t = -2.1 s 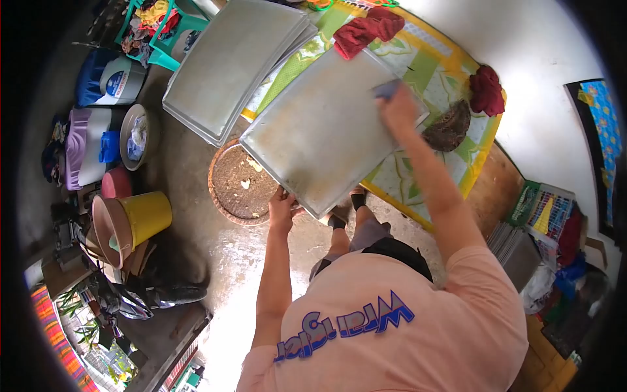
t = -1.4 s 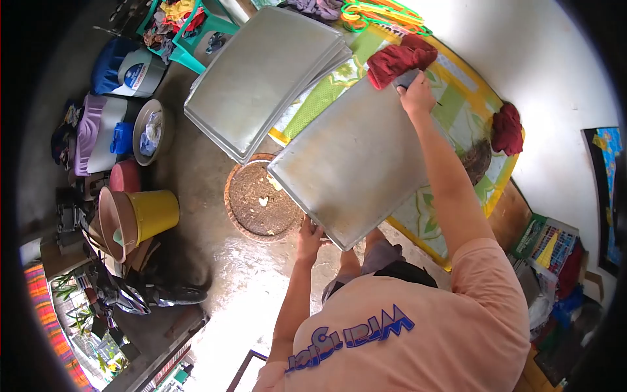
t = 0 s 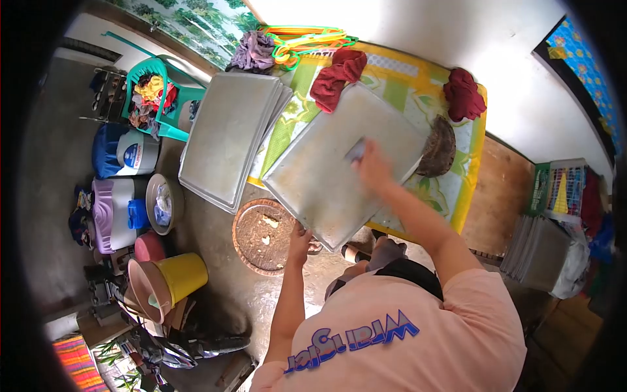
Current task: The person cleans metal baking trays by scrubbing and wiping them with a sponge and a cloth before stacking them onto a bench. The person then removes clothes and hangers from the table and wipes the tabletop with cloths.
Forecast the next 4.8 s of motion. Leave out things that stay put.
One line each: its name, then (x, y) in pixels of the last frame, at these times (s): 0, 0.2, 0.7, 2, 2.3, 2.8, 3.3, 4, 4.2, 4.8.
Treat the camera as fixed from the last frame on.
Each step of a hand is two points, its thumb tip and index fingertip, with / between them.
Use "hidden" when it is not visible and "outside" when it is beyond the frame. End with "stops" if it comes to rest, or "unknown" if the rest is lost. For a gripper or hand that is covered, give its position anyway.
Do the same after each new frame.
flat metal scraper: (357, 151) (383, 101) (340, 108) (288, 186) (299, 200) (325, 176) (383, 146) (348, 182) (315, 217) (351, 195)
left hand: (311, 231)/(303, 215) (311, 230)/(303, 215) (311, 230)/(302, 214) (326, 246)/(314, 231) (329, 254)/(324, 233) (327, 259)/(323, 233) (328, 265)/(330, 242) (326, 266)/(325, 244) (330, 265)/(326, 245) (331, 261)/(324, 245)
right hand: (358, 160)/(370, 140) (377, 112)/(394, 98) (336, 121)/(349, 104) (292, 191)/(301, 172) (305, 203)/(310, 186) (321, 188)/(339, 170) (370, 156)/(390, 137) (338, 201)/(356, 178) (315, 228)/(328, 201) (350, 207)/(367, 181)

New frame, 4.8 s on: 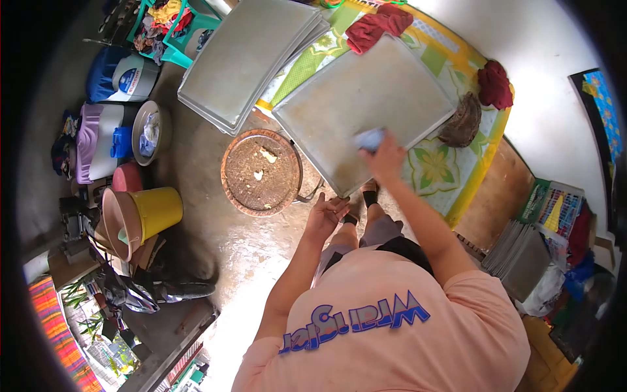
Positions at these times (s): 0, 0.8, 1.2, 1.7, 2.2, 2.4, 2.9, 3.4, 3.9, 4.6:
flat metal scraper: (369, 140) (363, 147) (357, 151) (387, 130) (453, 92) (412, 93) (372, 71) (330, 76) (296, 80) (295, 133)
left hand: (334, 207)/(326, 190) (334, 209)/(330, 188) (334, 206)/(328, 189) (332, 204)/(328, 188) (321, 198)/(313, 186) (339, 197)/(327, 177) (339, 186)/(326, 172) (331, 193)/(308, 172) (331, 193)/(315, 175) (333, 194)/(319, 177)
right hand: (365, 153)/(389, 130) (361, 160)/(381, 135) (356, 167)/(371, 138) (379, 144)/(403, 116) (445, 99)/(470, 85) (404, 104)/(427, 85) (370, 85)/(387, 64) (333, 91)/(341, 60) (301, 94)/(298, 63) (297, 147)/(309, 115)

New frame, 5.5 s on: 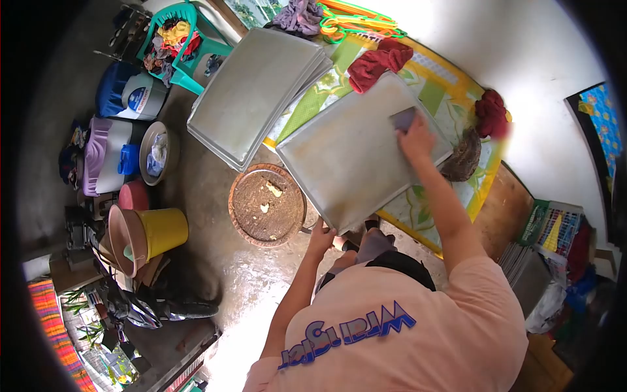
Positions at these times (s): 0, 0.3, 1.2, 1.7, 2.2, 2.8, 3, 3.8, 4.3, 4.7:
flat metal scraper: (403, 120) (429, 111) (297, 139) (283, 136) (298, 150) (304, 162) (330, 140) (329, 185) (353, 189) (343, 201)
left hand: (336, 230)/(324, 213) (336, 230)/(324, 212) (334, 230)/(320, 213) (333, 231)/(320, 213) (335, 229)/(322, 212) (340, 227)/(328, 210) (339, 228)/(328, 211) (342, 238)/(330, 225) (344, 248)/(330, 232) (352, 251)/(338, 231)
right hand: (406, 127)/(429, 108) (416, 123)/(439, 107) (301, 152)/(306, 123) (294, 143)/(280, 119) (300, 161)/(310, 135) (307, 172)/(319, 143) (322, 159)/(339, 133) (335, 197)/(341, 168) (354, 203)/(366, 174) (345, 212)/(360, 184)

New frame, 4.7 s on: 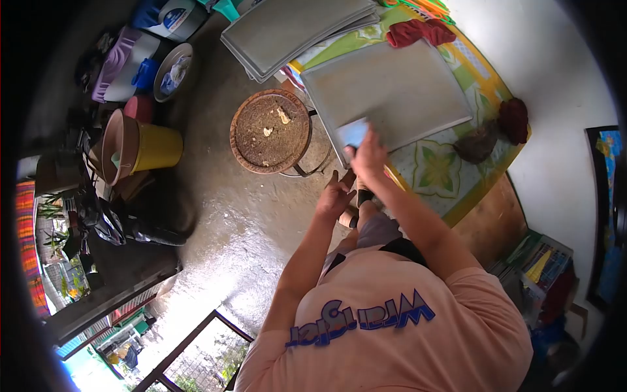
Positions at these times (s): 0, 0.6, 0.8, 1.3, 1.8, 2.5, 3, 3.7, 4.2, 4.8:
flat metal scraper: (353, 133) (348, 134) (379, 125) (347, 135) (364, 126) (420, 83) (378, 60) (349, 62) (316, 89) (387, 116)
left hand: (347, 187)/(336, 169) (342, 187)/(340, 161) (341, 188)/(342, 162) (348, 188)/(355, 166) (342, 187)/(342, 162) (327, 163)/(324, 150) (333, 157)/(330, 145) (336, 158)/(332, 146) (335, 159)/(331, 147) (337, 158)/(322, 140)
right hand: (351, 146)/(375, 122) (344, 149)/(368, 124) (369, 137)/(398, 119) (343, 148)/(367, 124) (352, 138)/(382, 118) (408, 88)/(435, 84) (367, 68)/(391, 58) (342, 69)/(363, 48) (320, 103)/(326, 72) (392, 126)/(414, 106)

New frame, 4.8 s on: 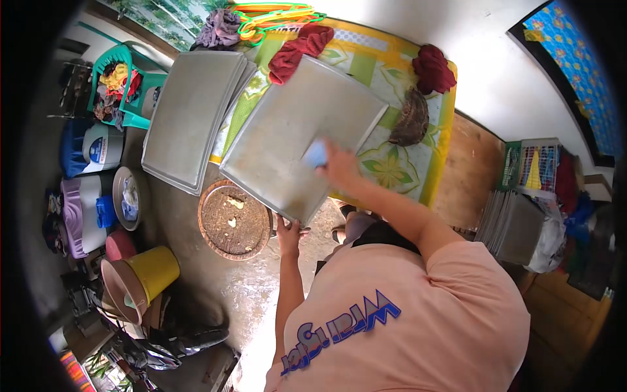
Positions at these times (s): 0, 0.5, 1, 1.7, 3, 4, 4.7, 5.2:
metal baking tray: (301, 137) (297, 142) (289, 146) (293, 137) (281, 157) (278, 155) (287, 167) (292, 176)
flat metal scraper: (315, 154) (292, 184) (378, 70) (382, 75) stops
dirty brown rag: (410, 119) (410, 119) (410, 119) (414, 117) (342, 82) (276, 130) (316, 219) (339, 190)
left hand: (297, 220)/(277, 210) (294, 224)/(276, 211) (276, 228)/(259, 218) (272, 220)/(250, 212) (283, 216)/(253, 205) (280, 219)/(272, 208) (270, 210)/(266, 201) (261, 228)/(270, 218)
right hand: (324, 163)/(331, 134) (297, 197)/(298, 163) (368, 60)/(390, 49) (407, 122)/(422, 107) (320, 84)/(321, 68) (255, 138)/(248, 128) (310, 241)/(298, 240) (323, 201)/(322, 191)

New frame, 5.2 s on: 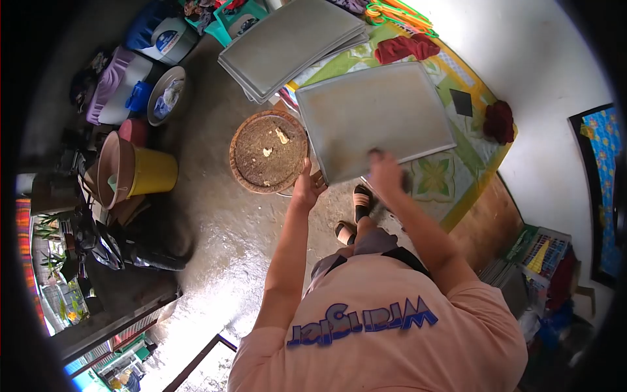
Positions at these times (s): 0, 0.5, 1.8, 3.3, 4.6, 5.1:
metal baking tray: (373, 120) (382, 137) (376, 104) (375, 122) (375, 114) (374, 117)
dirty brown rag: (388, 169) (310, 145) (403, 80) (341, 169) (291, 151) (406, 84)
left hand: (304, 160)/(314, 159) (296, 194)/(291, 173) (322, 160)/(316, 162) (277, 151)/(290, 153) (327, 175)/(313, 160) (331, 176)/(318, 156)
right hand: (373, 167)/(376, 159) (311, 134)/(312, 118) (393, 80)/(389, 65) (328, 148)/(336, 136) (282, 146)/(270, 144) (396, 72)/(400, 66)

